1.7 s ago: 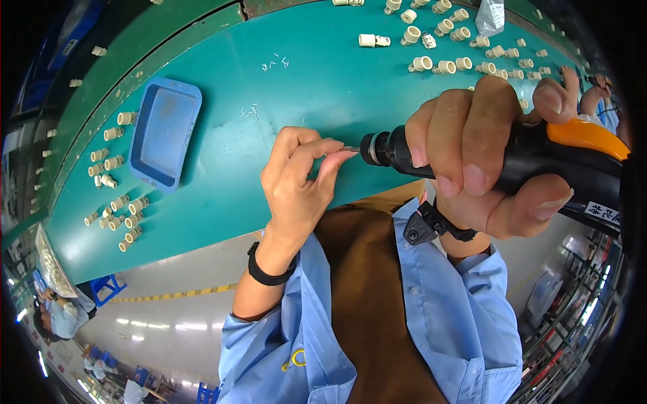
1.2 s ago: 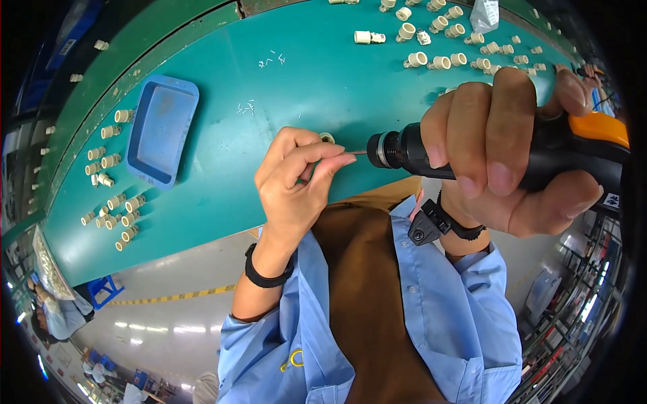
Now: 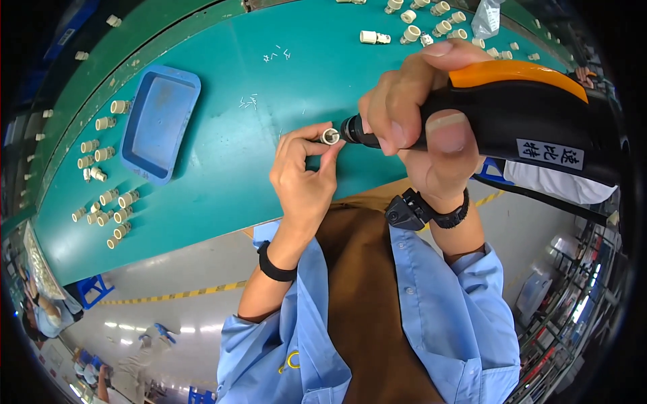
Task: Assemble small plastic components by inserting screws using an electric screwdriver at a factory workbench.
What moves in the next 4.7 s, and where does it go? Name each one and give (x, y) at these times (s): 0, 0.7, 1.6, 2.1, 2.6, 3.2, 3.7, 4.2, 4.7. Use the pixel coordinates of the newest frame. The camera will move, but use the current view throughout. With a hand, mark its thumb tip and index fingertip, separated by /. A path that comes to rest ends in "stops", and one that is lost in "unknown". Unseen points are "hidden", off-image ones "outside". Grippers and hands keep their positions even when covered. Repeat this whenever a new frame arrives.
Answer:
black and orange electric screwdriver: (490, 116) (454, 109) (503, 155) (534, 131) (546, 153) (509, 143) (507, 131) (492, 131) (501, 128)
white plastic socket: (330, 136) (332, 136) (326, 101) (316, 110) (353, 134) (359, 135) stops
left hand: (337, 143)/(322, 152) (338, 143)/(324, 151) (347, 156)/(330, 153) (336, 122)/(316, 104) (356, 135)/(357, 120) (361, 143)/(358, 125) stops
right hand: (469, 173)/(426, 42) (359, 115)/(369, 54) (550, 188)/(515, 63) (576, 161)/(552, 63) (588, 190)/(585, 107) (514, 185)/(498, 63) (507, 189)/(487, 64) (472, 185)/(469, 61) (408, 130)/(429, 67)

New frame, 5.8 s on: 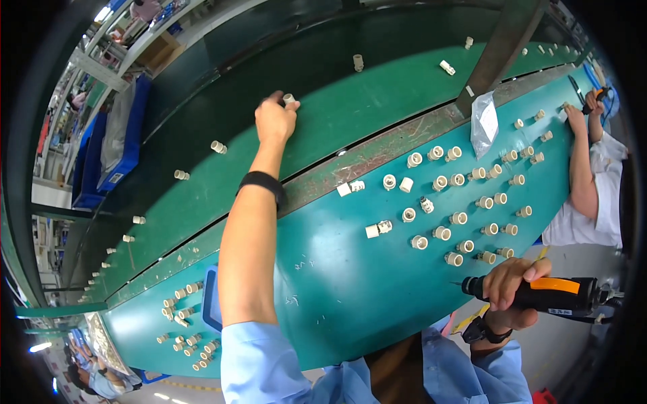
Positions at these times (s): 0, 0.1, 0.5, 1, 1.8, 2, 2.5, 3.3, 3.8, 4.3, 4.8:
black and orange electric screwdriver: (536, 293) (535, 295) (510, 321) (407, 359) (362, 343) (390, 350) (424, 376) (417, 390) (396, 398) (387, 386) (389, 376)
white plastic socket: (274, 145) (266, 132) (266, 132) hidden hidden hidden hidden hidden hidden hidden hidden
white plastic socket: (289, 99) (291, 99) (331, 265) (373, 310) (376, 311) (376, 311) (366, 320) (366, 320) (366, 320) (368, 316) (370, 313)
left hand: (284, 100)/(271, 92) (295, 102)/(287, 98) (329, 266)/(328, 251) (370, 315)/(365, 307) (372, 319)/(366, 309) (374, 318)/(367, 307) (366, 322)/(356, 314) (369, 325)/(362, 326) (374, 316)/(364, 310) (376, 312)/(368, 307) (378, 312)/(367, 307)
right hand: (531, 324)/(529, 271) (531, 327)/(531, 273) (533, 357)/(530, 281) (404, 373)/(372, 313) (339, 354)/(318, 301) (396, 362)/(361, 304) outside/(426, 379) outside outside/(381, 399) (393, 403)/(367, 367) (365, 376)/(361, 344)

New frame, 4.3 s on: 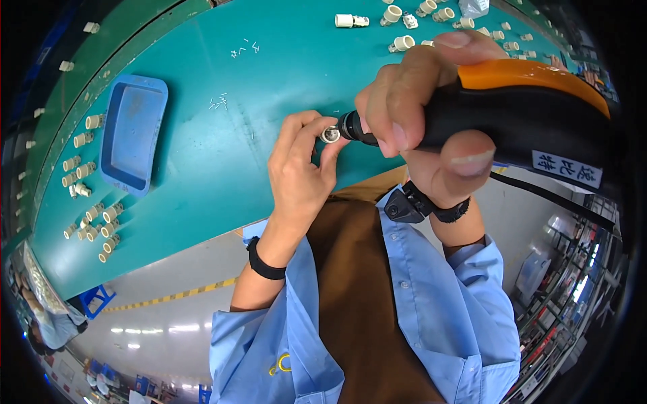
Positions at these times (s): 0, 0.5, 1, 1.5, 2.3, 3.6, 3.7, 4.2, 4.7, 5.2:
black and orange electric screwdriver: (490, 121) (471, 115) (489, 88) (522, 137) (502, 141) (573, 187) (606, 202) (556, 129) (549, 117) (566, 127)
white plastic socket: (331, 134) (333, 132) (332, 135) (332, 136) (332, 137) (337, 136) (333, 139) outside outside outside
left hand: (340, 137)/(331, 122) (342, 136)/(330, 122) (342, 140)/(329, 119) (338, 136)/(334, 121) (339, 143)/(332, 125) (342, 142)/(334, 125) (343, 149)/(336, 132) outside outside outside
right hand: (473, 214)/(446, 46) (400, 136)/(392, 43) (486, 89)/(459, 17) (579, 213)/(569, 72) (534, 212)/(507, 40) (532, 233)/(539, 98) unknown

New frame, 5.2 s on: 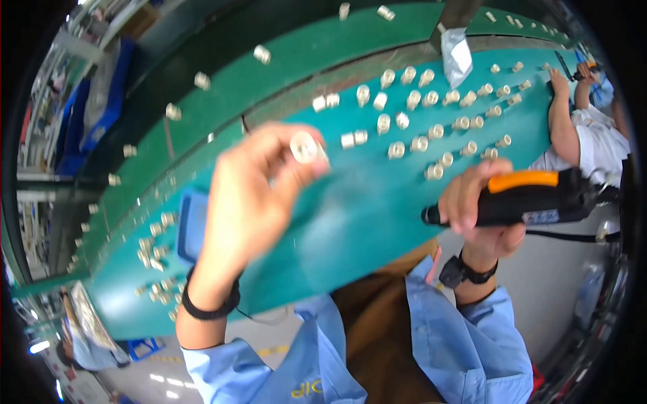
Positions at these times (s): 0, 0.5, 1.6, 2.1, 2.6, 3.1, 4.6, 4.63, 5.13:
black and orange electric screwdriver: (511, 202) (436, 233) (377, 154) (405, 200) (403, 211) (374, 216) (400, 240) (396, 239) (390, 229)
white plastic socket: (306, 148) (346, 223) (340, 226) (340, 226) (340, 226) (340, 226) (340, 224) stops
left hand: (314, 161)/(312, 145) (350, 224)/(343, 214) (332, 234)/(308, 207) (325, 214)/(319, 211) (327, 216)/(319, 212) (326, 217)/(319, 209) (335, 230)/(328, 210) (338, 229)/(331, 208) (344, 227)/(342, 214)
right hand: (525, 233)/(476, 160) (475, 248)/(410, 160) (410, 142)/(349, 93) (455, 201)/(384, 141) (471, 231)/(392, 162) (462, 254)/(358, 173) (445, 266)/(375, 187) (433, 263)/(368, 185) (392, 247)/(347, 177)

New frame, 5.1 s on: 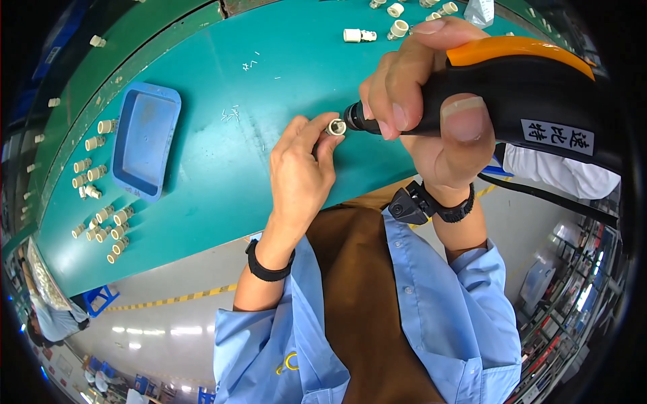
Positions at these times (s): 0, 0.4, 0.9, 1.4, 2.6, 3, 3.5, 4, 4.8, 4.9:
black and orange electric screwdriver: (485, 101) (472, 95) (513, 127) (533, 160) (518, 152) (491, 127) (451, 121) (488, 117) (560, 153) (557, 150)
white plastic socket: (337, 127) (337, 126) (334, 127) (335, 128) (335, 128) (336, 131) (339, 132) (340, 129) outside outside
left hand: (333, 136)/(333, 118) (332, 134)/(332, 118) (329, 135)/(329, 116) (312, 144)/(297, 110) (333, 139)/(327, 113) (341, 138)/(333, 120) (342, 139)/(334, 121) (340, 134)/(334, 119) outside outside
right hand: (486, 130)/(419, 17) (440, 110)/(390, 22) (570, 181)/(537, 38) unknown

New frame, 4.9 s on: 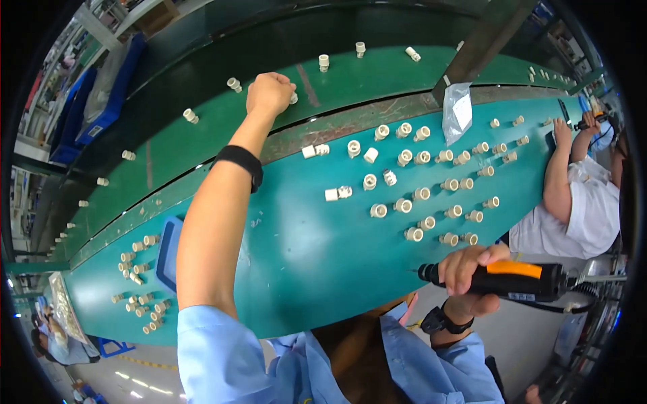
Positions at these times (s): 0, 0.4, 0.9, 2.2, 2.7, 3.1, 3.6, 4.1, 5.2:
black and orange electric screwdriver: (500, 278) (508, 263) (507, 288) (308, 284) (303, 309) (359, 329) (370, 349) (362, 362) (352, 336)
white plastic socket: (323, 63) (333, 54) (337, 76) (320, 289) (320, 289) (320, 289) (320, 289) (320, 289) (324, 283)
left hand: (295, 86)/(281, 79) (340, 60)/(329, 54) (350, 93)/(345, 90) (335, 300)/(324, 280) (278, 300)/(264, 287) (307, 287)/(304, 279) (314, 290)/(310, 287) (317, 293)/(307, 297) (327, 287)/(316, 296)
right hand: (497, 313)/(485, 254) (500, 309)/(492, 255) (503, 335)/(497, 264) (280, 286)/(277, 244) (284, 308)/(271, 270) (388, 342)/(366, 296) (405, 383)/(379, 351) (383, 393)/(367, 351) (325, 342)/(320, 292)

